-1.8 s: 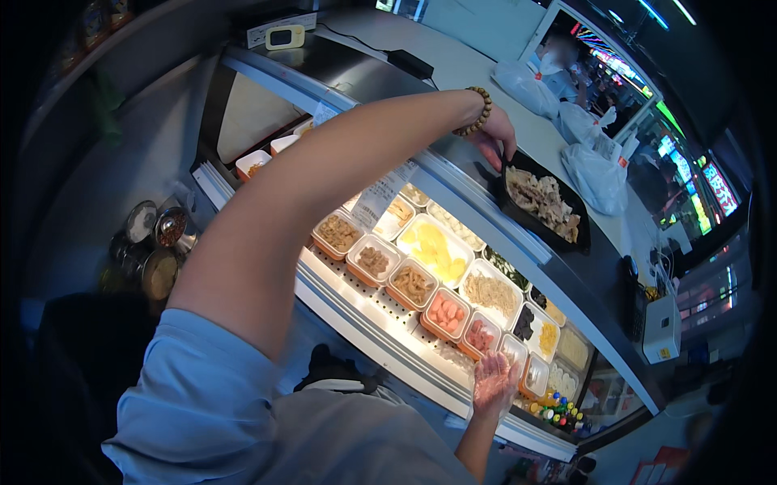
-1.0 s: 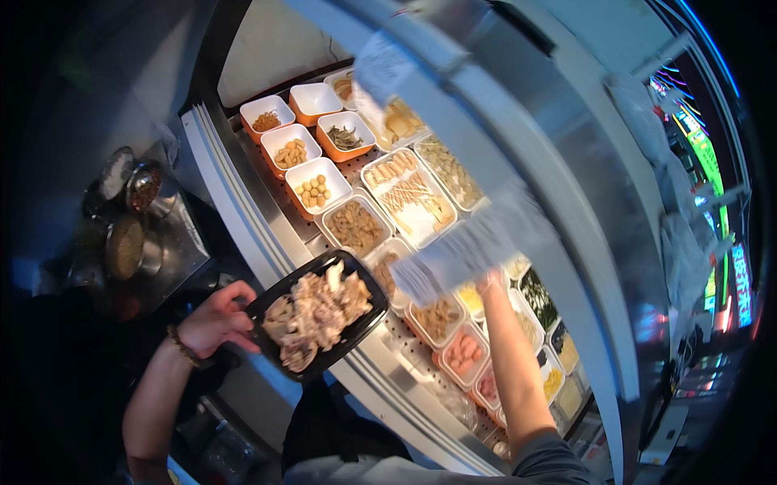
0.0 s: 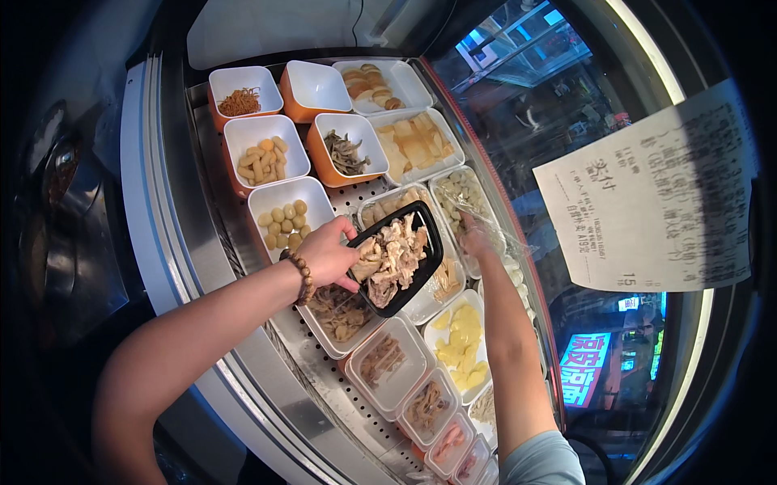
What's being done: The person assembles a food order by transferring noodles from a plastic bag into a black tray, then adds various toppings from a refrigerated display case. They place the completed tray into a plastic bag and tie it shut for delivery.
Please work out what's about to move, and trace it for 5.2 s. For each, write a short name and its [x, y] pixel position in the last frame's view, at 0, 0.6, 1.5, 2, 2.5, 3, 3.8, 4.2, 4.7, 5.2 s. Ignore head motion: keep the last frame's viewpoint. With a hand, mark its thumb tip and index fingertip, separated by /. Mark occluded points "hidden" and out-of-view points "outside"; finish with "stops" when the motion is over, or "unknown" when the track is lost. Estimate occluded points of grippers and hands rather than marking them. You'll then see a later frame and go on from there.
black plastic food tray: [392, 258] [432, 258] [416, 203] [415, 207] [419, 236] [424, 209] [435, 239] [410, 417] outside outside
left hand: [359, 258]/[357, 242] [403, 260]/[403, 242] [376, 216]/[374, 196] [377, 218]/[374, 199] [380, 243]/[382, 223] [379, 228]/[380, 208] [372, 258]/[378, 232] [344, 456]/[351, 422] outside outside
right hand: [463, 235]/[464, 213] [489, 242]/[489, 231] [475, 245]/[474, 228] [469, 253]/[469, 242] [472, 235]/[473, 224] [491, 262]/[504, 251] [464, 408]/[472, 398] outside/[469, 484] outside outside

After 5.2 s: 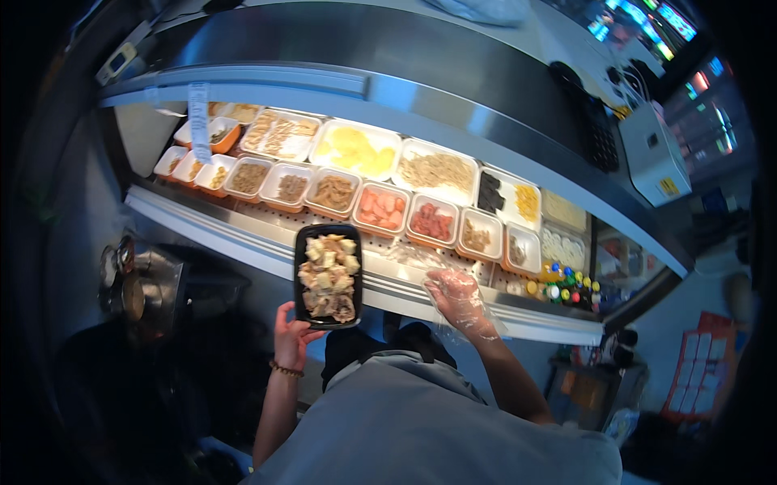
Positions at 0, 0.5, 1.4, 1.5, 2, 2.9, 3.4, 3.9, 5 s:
black plastic food tray: [328, 276] [344, 273] [425, 279] [426, 280] [433, 277] [424, 276] [442, 222] [448, 217] [416, 228]
large handful of enoki mushrooms: hidden hidden hidden hidden hidden [424, 173] [500, 169] [450, 228] [417, 240]
left hand: [306, 323]/[296, 302] [316, 318]/[308, 296] [422, 327]/[404, 314] [423, 328]/[405, 316] [426, 325]/[411, 313] [421, 330]/[404, 317] [428, 257]/[420, 239] [433, 254]/[425, 238] [408, 270]/[394, 253]
right hand: [428, 286]/[430, 276] [453, 309]/[455, 301] [499, 267]/[497, 264] [497, 267]/[495, 264] [494, 272]/[492, 268] [431, 166]/[431, 158] [507, 170]/[509, 162] [461, 243]/[459, 230] [458, 165]/[456, 160]

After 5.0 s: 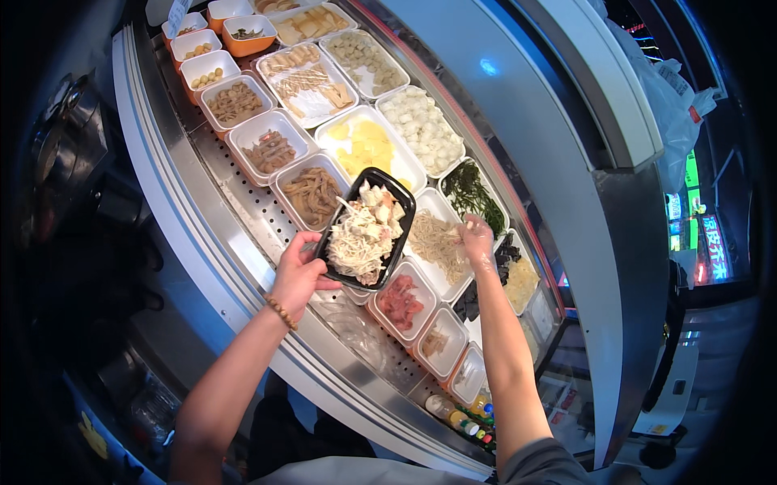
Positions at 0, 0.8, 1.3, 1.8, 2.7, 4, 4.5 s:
black plastic food tray: [367, 229] [404, 241] [386, 231] [398, 248] [306, 230] [300, 230] [315, 232]
large handful of enoki mushrooms: [358, 244] [394, 255] [376, 247] [378, 264] [291, 254] [284, 257] [303, 259]
small bunch of enoki mushrooms: [458, 235] [439, 231] hidden hidden hidden hidden hidden
left hand: [324, 267]/[324, 239] [356, 271]/[362, 246] [342, 267]/[345, 242] [352, 280]/[358, 255] [247, 283]/[246, 248] [243, 288]/[242, 254] [264, 290]/[257, 256]
right hand: [460, 225]/[461, 220] [455, 229]/[455, 219] [483, 226]/[485, 220] [388, 246]/[390, 231] [416, 233]/[417, 229] [445, 272]/[444, 269] [481, 212]/[478, 210]

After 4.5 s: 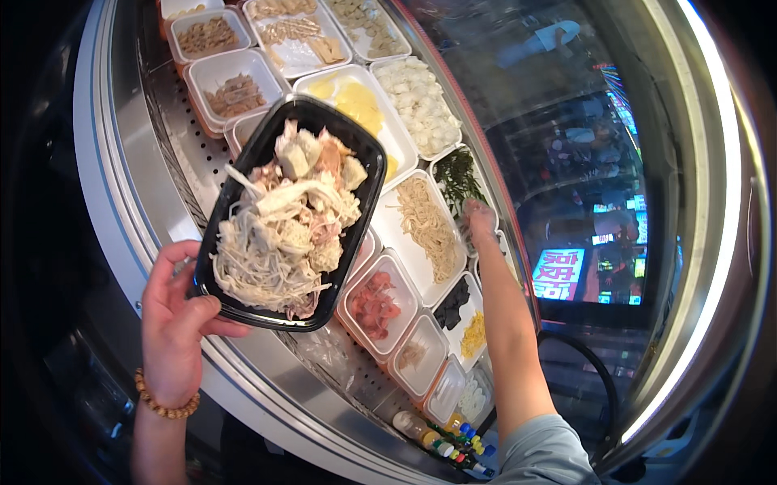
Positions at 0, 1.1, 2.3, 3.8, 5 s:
black plastic food tray: [291, 213] [360, 142] [346, 132] [343, 141] [347, 139]
large handful of enoki mushrooms: [270, 252] [348, 159] [333, 150] stops
clump of green seaweed strips: [467, 201] [452, 198] [449, 191] [451, 192] [440, 194]
left hand: [210, 299]/[202, 242] [295, 173]/[299, 130] [284, 172]/[286, 128] stops
right hand: [468, 210]/[464, 207] [467, 201]/[468, 199] [464, 206]/[469, 206] [487, 188]/[483, 178] [468, 196]/[468, 190]

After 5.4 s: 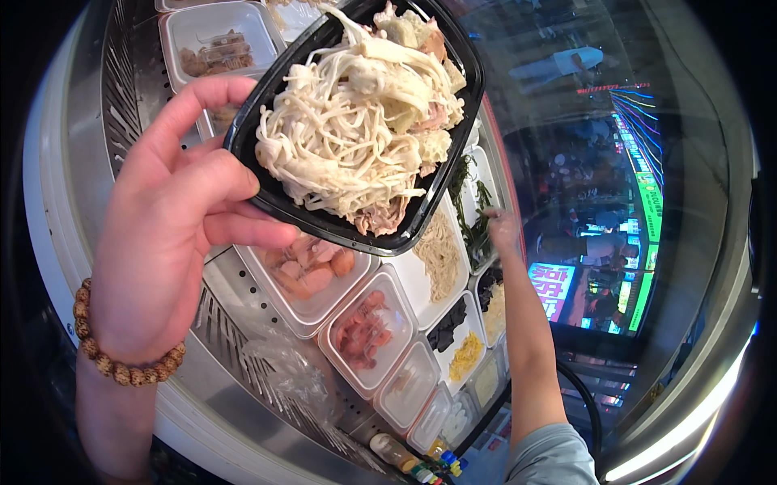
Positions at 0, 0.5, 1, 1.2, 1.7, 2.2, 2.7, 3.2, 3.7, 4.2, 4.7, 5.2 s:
left hand: [241, 168]/[253, 94] [229, 168]/[238, 91] [229, 169]/[237, 92] [233, 172]/[241, 94] [230, 165]/[243, 91] [227, 168]/[238, 93] [230, 169]/[241, 94] [233, 173]/[247, 98] [229, 171]/[240, 98] [229, 169]/[240, 95] stops
right hand: [490, 220]/[484, 213] [485, 184]/[480, 177] [473, 195]/[473, 191] [481, 210]/[480, 206] [491, 206]/[487, 201] [497, 234]/[494, 222] [480, 227]/[485, 220] [500, 217]/[500, 215] [486, 232]/[487, 230] [484, 238]/[487, 237] [488, 209]/[487, 205] [493, 230]/[493, 231]

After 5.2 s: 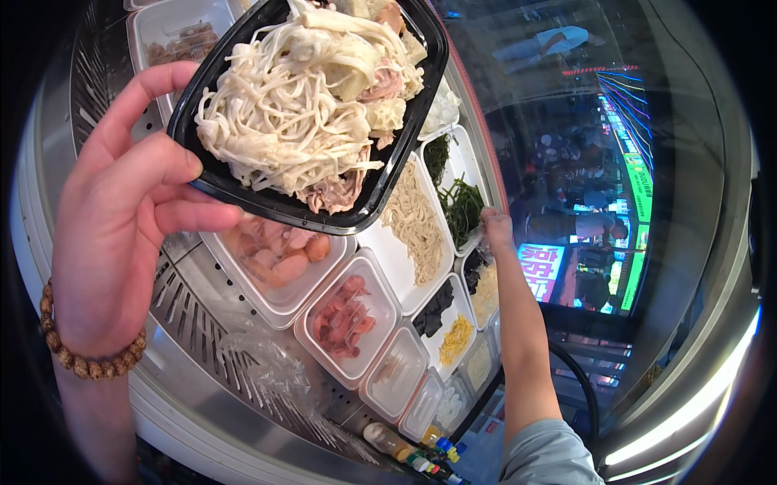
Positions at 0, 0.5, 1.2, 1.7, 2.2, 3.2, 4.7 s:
right hand: [480, 213]/[479, 214] [466, 218]/[468, 214] [472, 221]/[471, 221] [473, 180]/[470, 176] [470, 189]/[468, 189] [430, 274]/[425, 271] unknown

